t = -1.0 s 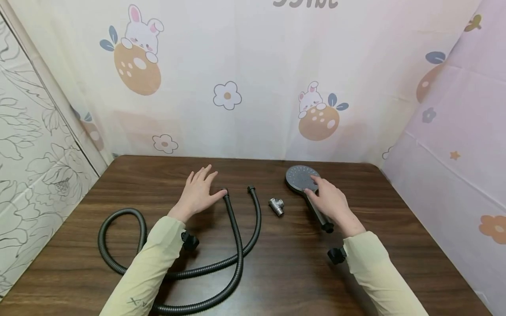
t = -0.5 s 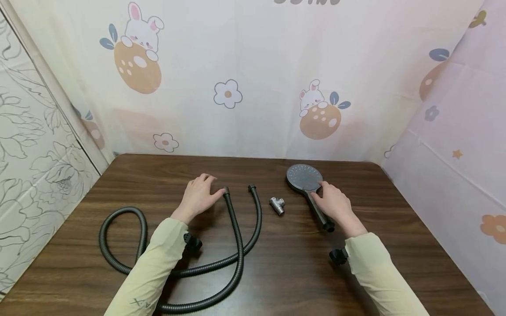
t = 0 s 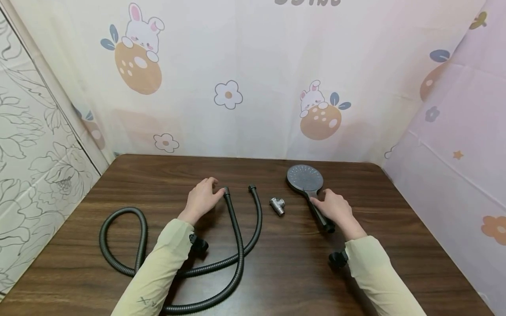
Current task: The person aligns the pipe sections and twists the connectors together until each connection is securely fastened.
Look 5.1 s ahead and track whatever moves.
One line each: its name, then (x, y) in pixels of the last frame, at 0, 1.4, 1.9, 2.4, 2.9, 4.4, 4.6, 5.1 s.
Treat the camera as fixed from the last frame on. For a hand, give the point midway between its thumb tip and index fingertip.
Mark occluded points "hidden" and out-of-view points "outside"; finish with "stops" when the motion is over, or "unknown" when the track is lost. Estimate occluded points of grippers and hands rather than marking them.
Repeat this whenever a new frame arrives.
gray handheld shower head: (310, 191) (309, 191) (307, 190) (303, 188) (301, 187) (300, 176) (299, 173) (298, 169)
dark flexible shower hose: (241, 254) (240, 253) (238, 253) (236, 250) (241, 253) (243, 260) (244, 261) (244, 264)
left hand: (228, 187) (234, 195) (230, 193) (234, 186) (244, 186) (262, 198) (264, 199) (267, 200)
right hand: (326, 197) (319, 203) (313, 200) (309, 197) (307, 194) (297, 181) (297, 179) (294, 174)

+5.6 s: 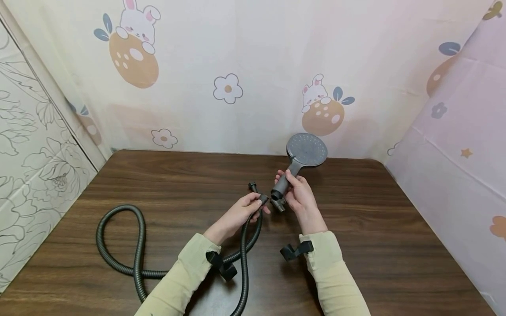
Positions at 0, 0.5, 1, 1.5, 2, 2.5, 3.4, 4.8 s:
gray handheld shower head: (297, 163) (298, 161) (296, 157) (294, 153) stops
right hand: (295, 170) (296, 168) (293, 166) (292, 163) stops

